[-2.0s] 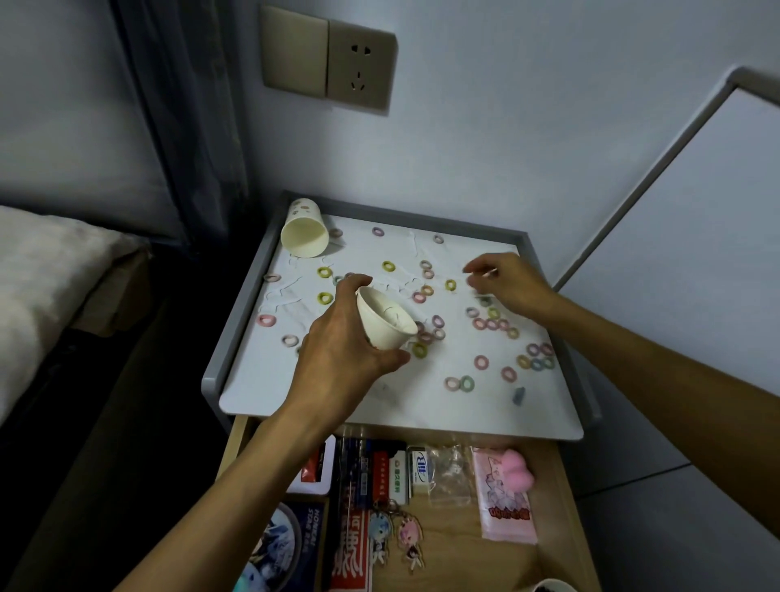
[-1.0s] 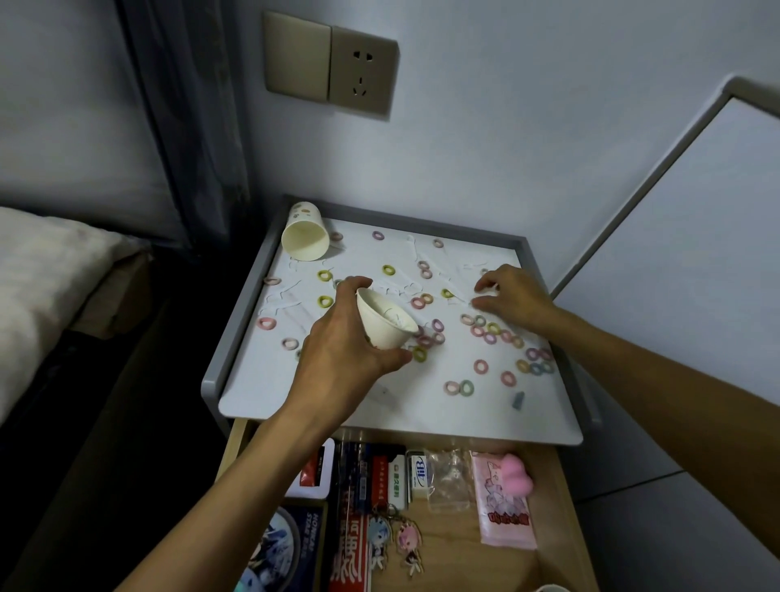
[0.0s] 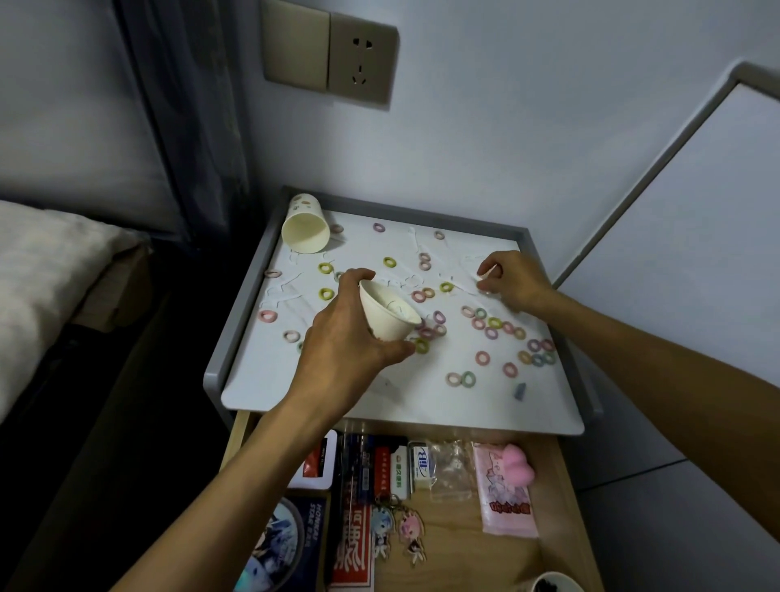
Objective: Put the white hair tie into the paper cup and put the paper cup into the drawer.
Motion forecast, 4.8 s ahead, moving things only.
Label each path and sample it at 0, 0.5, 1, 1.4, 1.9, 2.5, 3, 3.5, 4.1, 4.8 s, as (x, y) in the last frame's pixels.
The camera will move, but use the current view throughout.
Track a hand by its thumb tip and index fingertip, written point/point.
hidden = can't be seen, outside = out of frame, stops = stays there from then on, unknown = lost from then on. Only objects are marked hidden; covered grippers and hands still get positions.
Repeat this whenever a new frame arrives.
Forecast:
white paper cup: (389, 311) (388, 310) (388, 312) (390, 313) (391, 317) (379, 301) (370, 299) (363, 288) (345, 282) (318, 265)
bunch of white floss picks: hidden (450, 282) (469, 293) (470, 295) (422, 281) hidden hidden hidden hidden hidden
left hand: (416, 345)/(377, 269) (415, 344)/(377, 269) (416, 346)/(377, 271) (418, 347)/(379, 271) (418, 350)/(380, 272) (405, 338)/(368, 262) (397, 333)/(360, 264) (393, 320)/(351, 253) (378, 311)/(333, 245) (355, 292)/(305, 229)
right hand: (478, 285)/(482, 278) (458, 288)/(465, 281) (477, 300)/(485, 290) (476, 299)/(486, 295) (423, 290)/(411, 283) (461, 252)/(457, 243) (472, 277)/(467, 264) (459, 265)/(466, 267) (435, 257)/(441, 258) (409, 231)/(427, 224)

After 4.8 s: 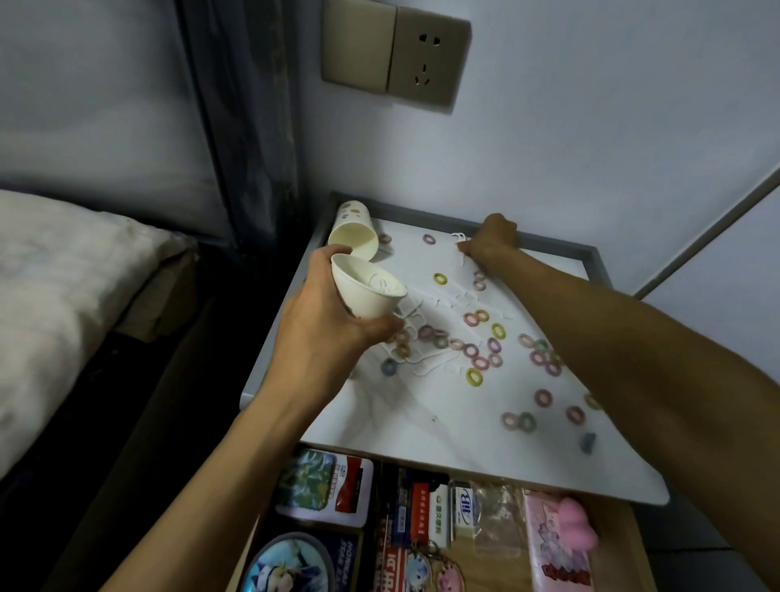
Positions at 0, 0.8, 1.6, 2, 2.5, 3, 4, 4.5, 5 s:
white paper cup: (367, 287) (384, 303) (377, 289) (377, 291) (377, 292) (391, 304) (389, 295) (380, 288) (377, 290)
bunch of white floss picks: (459, 240) (420, 218) hidden hidden hidden hidden hidden hidden hidden
bunch of white floss picks: hidden hidden hidden hidden (440, 281) (403, 275) hidden hidden hidden
left hand: (406, 321)/(355, 246) (420, 339)/(372, 262) (413, 330)/(368, 249) (414, 327)/(368, 250) (417, 328)/(368, 251) (426, 341)/(381, 264) (425, 333)/(378, 255) (420, 324)/(370, 250) (417, 324)/(364, 249)
right hand: (459, 245)/(480, 238) (438, 219)/(428, 221) (442, 296)/(465, 283) (438, 300)/(456, 294) (449, 281)/(455, 278) (416, 271)/(397, 263) (494, 312)/(497, 313) (440, 302)/(448, 295) (461, 318)/(466, 311)

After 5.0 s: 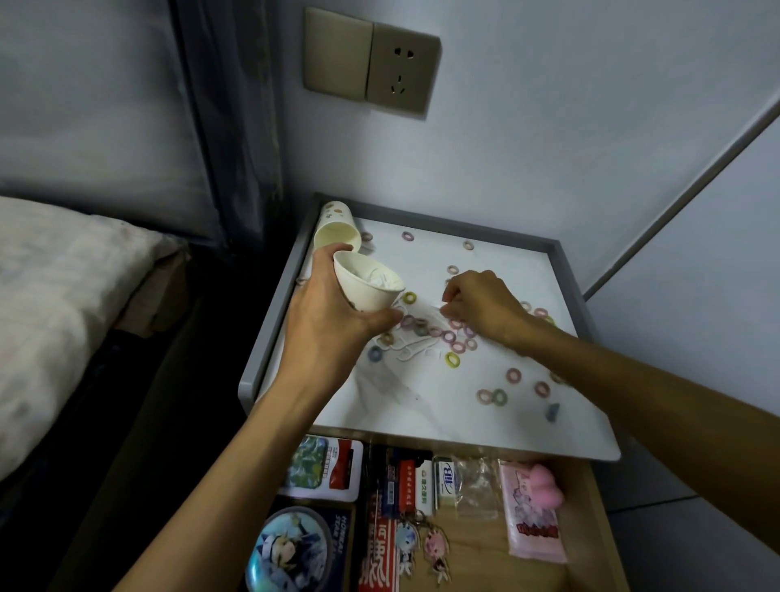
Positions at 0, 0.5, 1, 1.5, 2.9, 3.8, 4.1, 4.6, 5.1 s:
white paper cup: (368, 282) (374, 284) (379, 291) (388, 300) (357, 284) (352, 285) (357, 291) (347, 281) (330, 274)
bunch of white floss picks: hidden (439, 321) (464, 268) hidden hidden hidden hidden hidden hidden
bunch of white floss picks: (414, 348) (414, 348) (414, 348) (414, 348) (410, 358) (415, 344) (401, 251) hidden hidden
left hand: (404, 311)/(355, 246) (411, 315)/(362, 248) (414, 324)/(368, 259) (418, 332)/(381, 260) (393, 317)/(348, 247) (387, 317)/(343, 251) (391, 326)/(348, 252) (383, 314)/(336, 245) (370, 305)/(319, 238)
right hand: (443, 307)/(447, 302) (455, 315)/(459, 312) (468, 273)/(461, 279) (389, 284)/(365, 273) (415, 359)/(414, 346) (418, 343)/(417, 335) (401, 256)/(395, 255) (402, 271)/(405, 277) (380, 304)/(410, 298)

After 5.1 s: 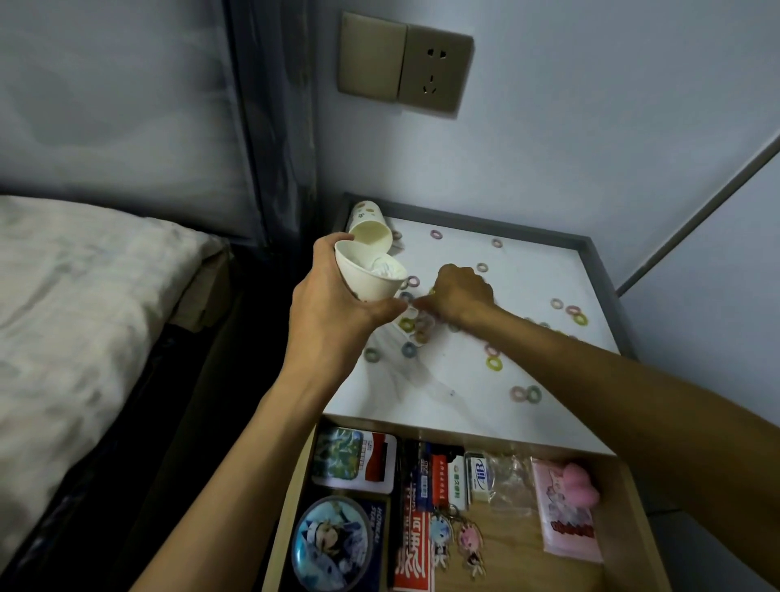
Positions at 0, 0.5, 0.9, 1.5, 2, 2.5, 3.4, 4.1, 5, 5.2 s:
white paper cup: (370, 271) (372, 269) (373, 270) (366, 270) (356, 267) (352, 270) (357, 270) (301, 251) (288, 246) (293, 249)
bunch of white floss picks: hidden hidden (417, 292) hidden hidden (421, 224) (366, 259) hidden hidden hidden
left hand: (408, 301)/(360, 236) (410, 299)/(360, 236) (411, 300)/(361, 238) (407, 298)/(356, 237) (397, 296)/(346, 236) (390, 298)/(339, 236) (391, 299)/(342, 230) (342, 280)/(284, 219) (330, 271)/(271, 215) (333, 274)/(275, 215)
right hand: (410, 301)/(439, 295) (416, 300)/(441, 298) (414, 308)/(432, 296) (437, 300)/(433, 289) (442, 308)/(435, 296) (426, 240)/(430, 253) (365, 238)/(351, 236) (378, 280)/(382, 277) (394, 258)/(390, 250) (395, 272)/(394, 257)

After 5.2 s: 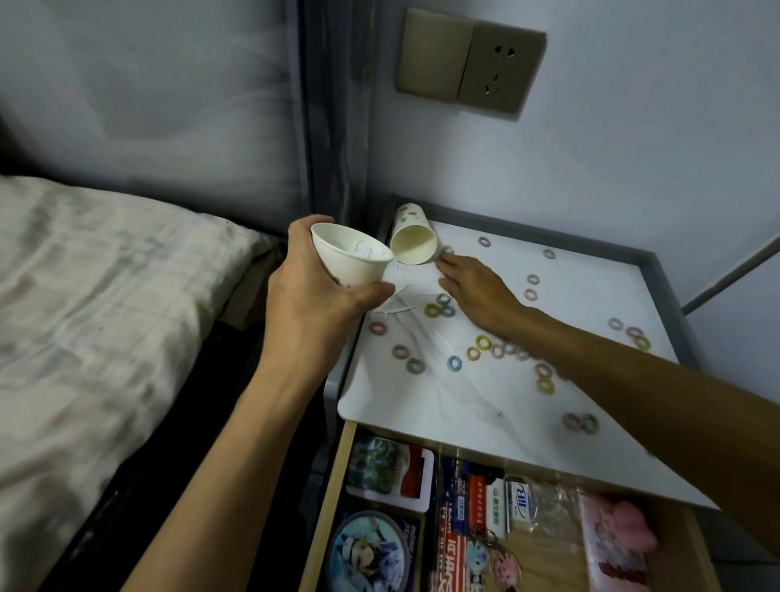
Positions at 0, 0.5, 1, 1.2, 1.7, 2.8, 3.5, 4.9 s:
white paper cup: (351, 255) (353, 254) (353, 253) (352, 256) (350, 251) (334, 252) (361, 265) (335, 252)
bunch of white floss picks: hidden hidden (465, 235) hidden hidden (387, 288) (443, 244) hidden
left hand: (390, 284)/(334, 219) (396, 283)/(339, 219) (394, 283)/(338, 220) (395, 283)/(338, 221) (392, 278)/(333, 220) (379, 281)/(318, 221) (400, 295)/(348, 235) (379, 277)/(318, 219)
right hand: (443, 280)/(441, 264) (433, 255)/(447, 235) (464, 247)/(467, 238) (441, 280)/(451, 272) (434, 297)/(437, 287) (405, 294)/(398, 290) (459, 242)/(447, 237) (423, 287)/(419, 290)

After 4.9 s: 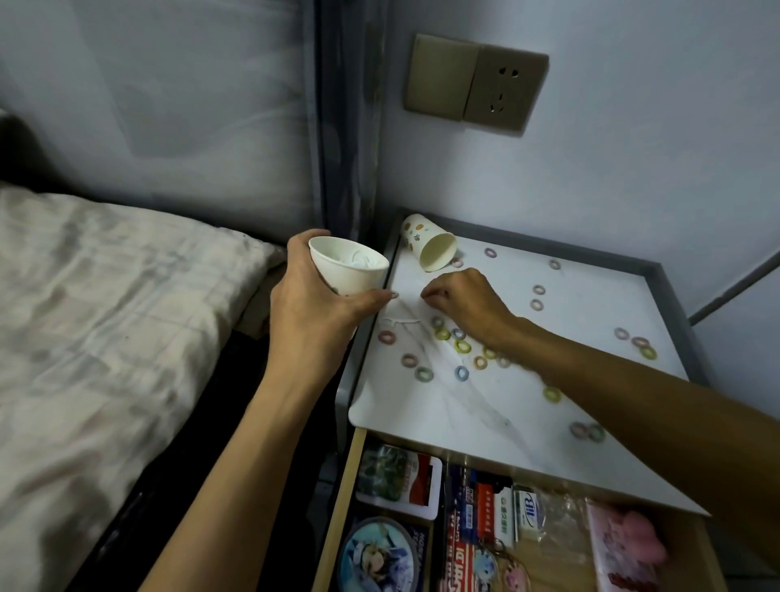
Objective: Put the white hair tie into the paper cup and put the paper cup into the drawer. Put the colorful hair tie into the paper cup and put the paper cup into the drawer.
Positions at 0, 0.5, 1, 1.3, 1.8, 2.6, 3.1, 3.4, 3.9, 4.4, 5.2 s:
white paper cup: (349, 266) (347, 265) (352, 269) (350, 268) (356, 269) (388, 278) (402, 281) (416, 293) (476, 322) (567, 397) outside
bunch of white floss picks: (400, 320) (400, 320) (400, 320) (391, 319) (407, 296) (445, 348) (471, 325) (480, 282) hidden hidden hidden
left hand: (391, 290)/(333, 235) (394, 292)/(333, 237) (394, 294)/(335, 239) (391, 293)/(335, 239) (396, 294)/(340, 239) (425, 306)/(375, 248) (441, 311)/(389, 251) (451, 325)/(405, 263) (511, 360)/(479, 283) (614, 462)/(579, 366) outside
right hand: (431, 298)/(427, 301) (433, 304)/(436, 304) (431, 312)/(426, 309) (403, 323)/(402, 314) (413, 296)/(416, 296) (464, 356)/(458, 341) (485, 320)/(467, 319) (496, 278)/(483, 276) (476, 311)/(460, 300) (584, 391)/(585, 426) (679, 537)/(657, 541)

